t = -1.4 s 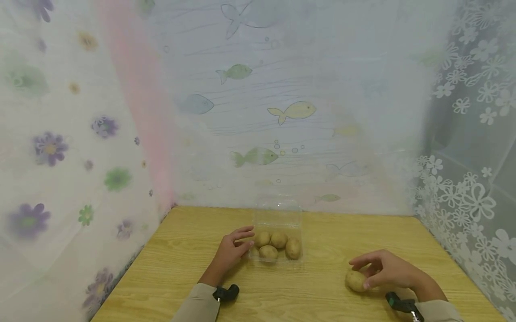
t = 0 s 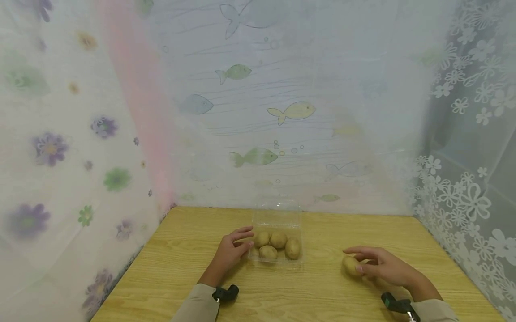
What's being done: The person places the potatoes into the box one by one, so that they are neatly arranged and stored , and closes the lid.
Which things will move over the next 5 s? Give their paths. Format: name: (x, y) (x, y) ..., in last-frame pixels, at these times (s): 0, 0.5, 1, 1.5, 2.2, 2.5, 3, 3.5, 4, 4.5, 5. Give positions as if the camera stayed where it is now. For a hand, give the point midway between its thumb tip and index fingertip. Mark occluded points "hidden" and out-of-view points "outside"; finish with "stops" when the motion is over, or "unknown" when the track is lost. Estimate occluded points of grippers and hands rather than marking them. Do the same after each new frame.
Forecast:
small yellow potato: (352, 267) (351, 264) (349, 259) (343, 240) (332, 225) (323, 227) (311, 234) (304, 238) (301, 243) (296, 244) (291, 247)
right hand: (349, 257) (347, 255) (342, 256) (335, 238) (325, 223) (317, 225) (304, 232) (297, 236) (293, 242) (288, 242) (285, 245)

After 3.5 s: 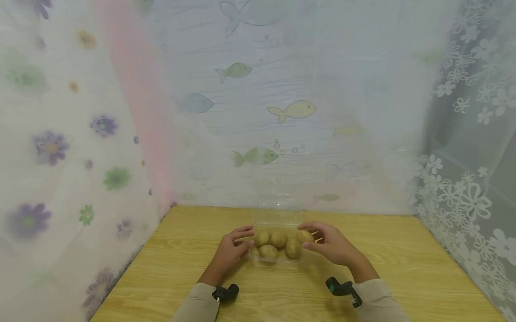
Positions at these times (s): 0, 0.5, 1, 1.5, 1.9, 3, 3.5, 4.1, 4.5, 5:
small yellow potato: (305, 238) (301, 243) (296, 243) (292, 247) (289, 248) (285, 250) (284, 252) stops
right hand: (297, 236) (294, 241) (289, 241) (285, 245) (284, 246) stops

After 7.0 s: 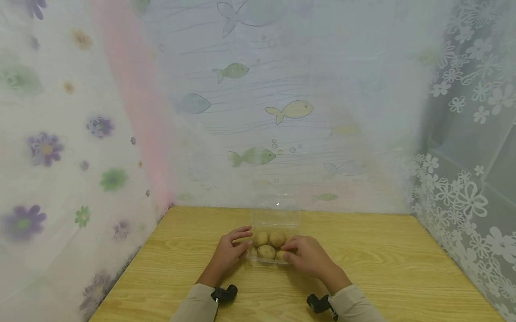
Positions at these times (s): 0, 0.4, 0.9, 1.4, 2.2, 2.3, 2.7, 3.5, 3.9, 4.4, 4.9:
left hand: (251, 237) (251, 237) (251, 238) (251, 238) (250, 231) (248, 228) (245, 215) stops
right hand: (280, 252) (280, 252) (280, 252) (280, 251) (284, 245) (287, 240) (298, 219) stops

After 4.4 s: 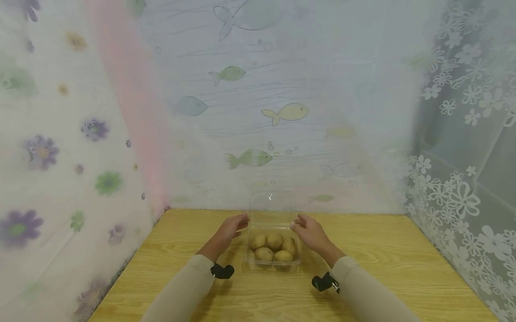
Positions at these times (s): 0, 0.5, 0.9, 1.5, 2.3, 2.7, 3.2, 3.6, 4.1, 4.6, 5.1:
clear plastic hinged box lid: (272, 208) (272, 210) (272, 218) (271, 226) (271, 235) (272, 237) (271, 240) stops
left hand: (245, 216) (245, 217) (242, 220) (242, 222) (242, 230) (242, 234) (243, 244) (242, 257) stops
right hand: (292, 218) (293, 221) (296, 225) (299, 228) (296, 234) (297, 237) (296, 243) (295, 254) (294, 265) stops

